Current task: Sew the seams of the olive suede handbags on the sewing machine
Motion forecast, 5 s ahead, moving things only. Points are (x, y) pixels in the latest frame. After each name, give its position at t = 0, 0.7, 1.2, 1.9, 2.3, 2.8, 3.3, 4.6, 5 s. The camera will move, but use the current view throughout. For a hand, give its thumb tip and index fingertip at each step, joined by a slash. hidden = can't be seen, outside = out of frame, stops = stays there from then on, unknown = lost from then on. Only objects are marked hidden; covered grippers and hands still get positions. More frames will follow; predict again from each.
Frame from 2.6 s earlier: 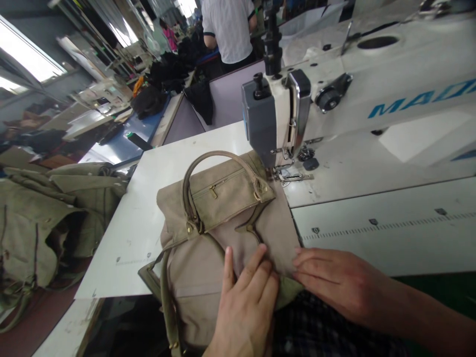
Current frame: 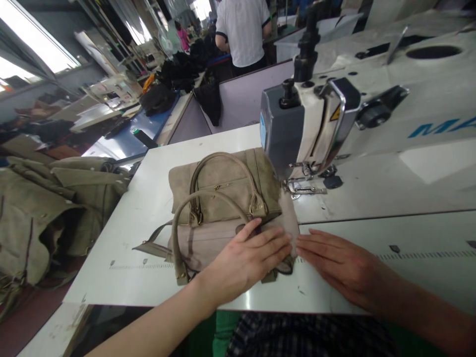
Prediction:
olive suede handbag with beige lining: (227, 216) (225, 180) (221, 167) (131, 288) (143, 293) (158, 289) (199, 279) stops
left hand: (275, 263)/(292, 249) (270, 212)/(284, 206) (262, 196)/(279, 184) (189, 276)/(216, 259) (196, 210)/(203, 195) (203, 220)/(189, 216) (241, 187)/(249, 171) (266, 206)/(263, 204) (267, 207)/(263, 201)
right hand: (322, 263)/(296, 254) (302, 219)/(286, 207) (304, 220)/(289, 206) (231, 213)/(220, 200) (285, 276)/(269, 254) (242, 310)/(216, 271) (297, 338)/(276, 337) (278, 324)/(248, 318) (288, 334)/(257, 310)

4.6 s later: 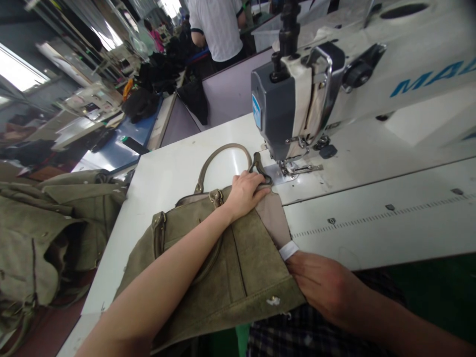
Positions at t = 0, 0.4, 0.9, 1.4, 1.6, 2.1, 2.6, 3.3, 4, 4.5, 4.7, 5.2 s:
olive suede handbag with beige lining: (216, 263) (216, 264) (212, 261) (232, 220) (235, 227) (235, 227) (232, 212) (229, 260) (244, 255) stops
left hand: (268, 190)/(264, 188) (268, 190)/(264, 186) (266, 188)/(265, 186) (270, 164)/(271, 162) (273, 169)/(272, 167) (272, 167)/(272, 166) (251, 170)/(264, 162) outside (277, 254)/(287, 258) (277, 256)/(300, 221) (275, 258)/(297, 226) (292, 256)/(304, 228)
right hand: (295, 287)/(267, 288) (305, 295)/(274, 281) (296, 292)/(273, 290) (307, 232)/(284, 237) (313, 244)/(291, 246) (311, 241)/(289, 242) (308, 223)/(282, 219) (315, 248)/(290, 248) (332, 253)/(316, 246) (331, 265)/(308, 263) (331, 270)/(309, 265) (340, 281)/(313, 273)

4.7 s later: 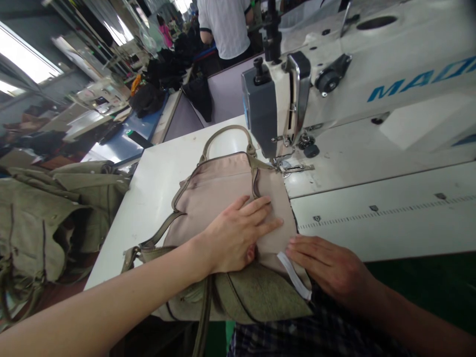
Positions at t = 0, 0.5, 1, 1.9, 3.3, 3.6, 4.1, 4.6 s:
olive suede handbag with beige lining: (227, 241) (229, 242) (231, 244) (225, 197) (228, 228) stops
left hand: (259, 249)/(282, 221) (275, 248)/(289, 223) (280, 241)/(290, 222) (270, 191)/(275, 188) (270, 213)/(277, 208) (256, 196)/(267, 177) (253, 204)/(270, 177) (261, 207)/(276, 187)
right hand: (307, 261)/(288, 256) (315, 272)/(292, 264) (320, 269)/(300, 269) (297, 206)/(282, 207) (297, 197)/(287, 189) (293, 190)/(282, 183) (283, 181)/(274, 185) (291, 195)/(278, 196)

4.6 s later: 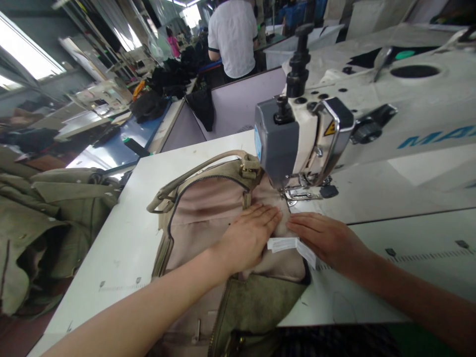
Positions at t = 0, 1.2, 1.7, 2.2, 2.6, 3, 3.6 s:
olive suede handbag with beige lining: (227, 263) (222, 262) (218, 256) (225, 264) (224, 245) (227, 236) (224, 222)
left hand: (266, 241)/(282, 218) outside/(294, 294) (255, 348)/(285, 303) (287, 254)/(287, 228) (280, 235)/(282, 212) (270, 244)/(283, 233) (252, 261)/(279, 237)
right hand: (300, 231)/(285, 229) (324, 298)/(302, 299) (293, 307)/(288, 315) unknown

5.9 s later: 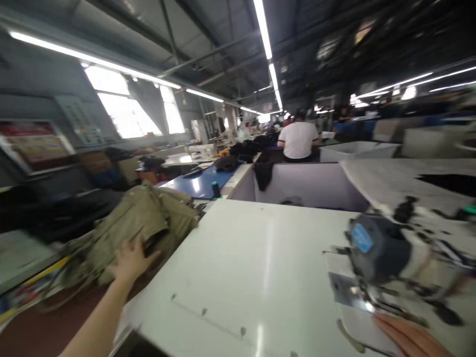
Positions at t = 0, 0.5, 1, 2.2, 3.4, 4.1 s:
olive suede handbag with beige lining: (126, 236) (133, 237) (195, 268) (223, 284) (269, 295) (243, 339)
left hand: (157, 247)/(139, 238) (145, 240)/(147, 223) (202, 216)/(209, 200) (207, 122)/(203, 121) (280, 275)/(303, 268) (300, 304)/(319, 278)

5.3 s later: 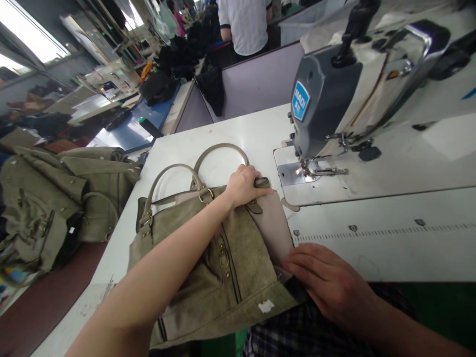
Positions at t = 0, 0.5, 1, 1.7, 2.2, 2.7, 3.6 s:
olive suede handbag with beige lining: (212, 263) (209, 263) (229, 203) (245, 225) (249, 225) (246, 207) (228, 248)
left hand: (271, 191)/(256, 188) (270, 191)/(261, 185) (279, 156)/(274, 153) (297, 170)/(291, 162) (294, 168)/(292, 161) (283, 167)/(291, 166) outside
right hand: (305, 277)/(284, 269) (294, 277)/(280, 271) (308, 206)/(297, 211) (337, 234)/(320, 236) (335, 231)/(317, 231) (326, 205)/(312, 208) (338, 265)/(312, 262)

